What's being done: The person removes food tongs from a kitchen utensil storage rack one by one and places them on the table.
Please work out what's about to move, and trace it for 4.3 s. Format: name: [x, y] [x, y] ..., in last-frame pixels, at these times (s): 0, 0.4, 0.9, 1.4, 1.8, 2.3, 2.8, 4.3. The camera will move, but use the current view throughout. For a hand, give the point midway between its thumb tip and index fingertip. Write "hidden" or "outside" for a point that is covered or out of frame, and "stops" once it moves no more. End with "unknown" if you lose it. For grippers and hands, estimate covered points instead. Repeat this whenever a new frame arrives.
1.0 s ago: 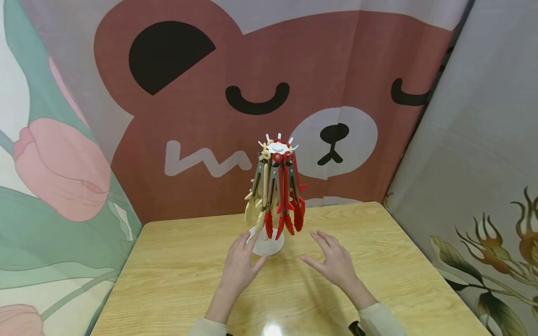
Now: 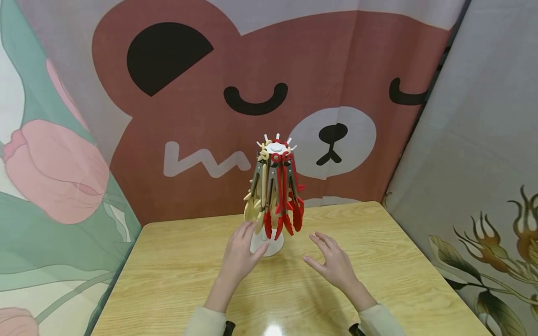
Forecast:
left hand: [265, 234] [263, 224] [260, 212] [258, 201] [259, 191] [261, 177] [265, 171] [279, 158]

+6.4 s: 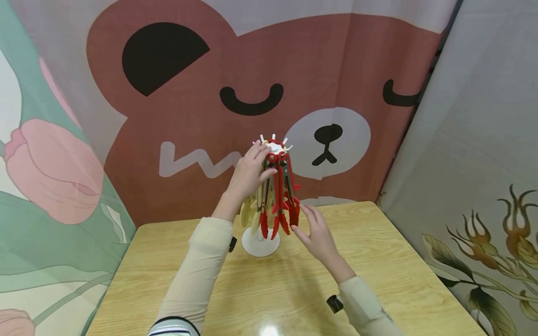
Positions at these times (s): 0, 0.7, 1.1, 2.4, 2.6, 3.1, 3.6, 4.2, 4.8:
right hand: [298, 217] [292, 201] [291, 196] [289, 195] [290, 195] [289, 198] [291, 198] [292, 197] [295, 195]

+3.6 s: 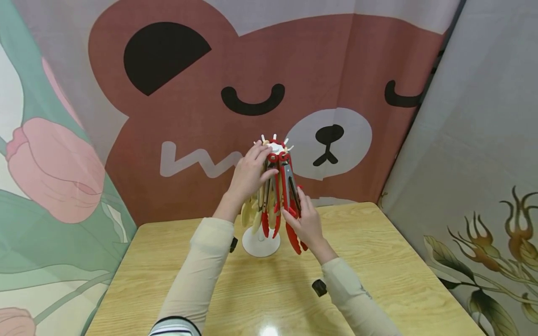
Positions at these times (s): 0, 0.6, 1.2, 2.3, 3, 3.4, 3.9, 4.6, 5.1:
red silicone and steel tongs: [292, 202] [292, 202] [294, 200] [299, 209] [304, 224] [306, 234] [305, 244] [305, 252] [304, 259]
right hand: [292, 199] [293, 198] [296, 196] [303, 205] [305, 219] [307, 229] [306, 239] [307, 247] [305, 254]

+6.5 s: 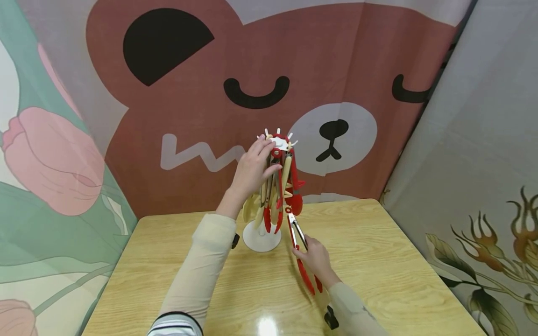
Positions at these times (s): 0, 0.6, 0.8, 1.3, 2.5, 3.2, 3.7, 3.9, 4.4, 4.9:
right hand: [300, 247] [298, 246] [296, 245] [296, 249] [295, 250] [296, 248] [300, 240] [301, 237] [304, 225] [304, 213]

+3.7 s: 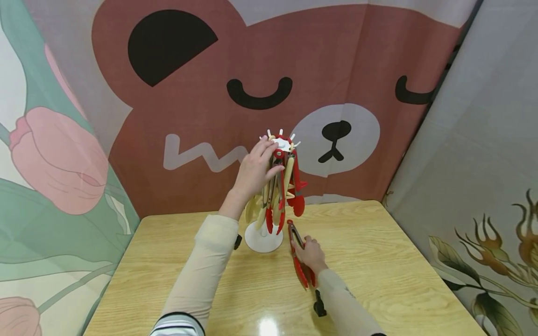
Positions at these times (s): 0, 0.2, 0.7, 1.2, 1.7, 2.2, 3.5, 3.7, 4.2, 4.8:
right hand: [301, 241] [303, 238] [306, 226] [306, 214] [306, 204] [301, 197] [291, 185] [290, 185] [290, 185] [296, 188]

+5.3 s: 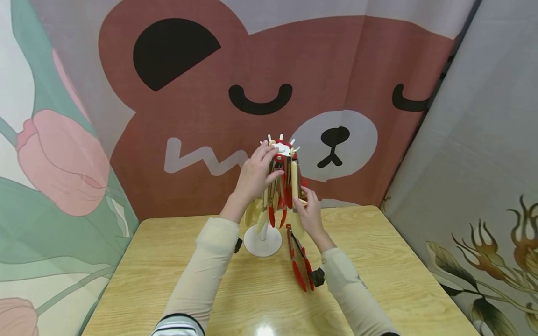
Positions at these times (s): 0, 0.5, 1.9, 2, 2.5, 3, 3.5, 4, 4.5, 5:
cream silicone and steel tongs: [296, 195] [297, 196] [301, 192] [301, 192] [305, 192] [309, 197] [313, 206] [316, 216] [319, 223] [318, 231]
right hand: [300, 192] [299, 193] [303, 191] [303, 190] [307, 191] [310, 195] [315, 202] [318, 211] [322, 219] [320, 228]

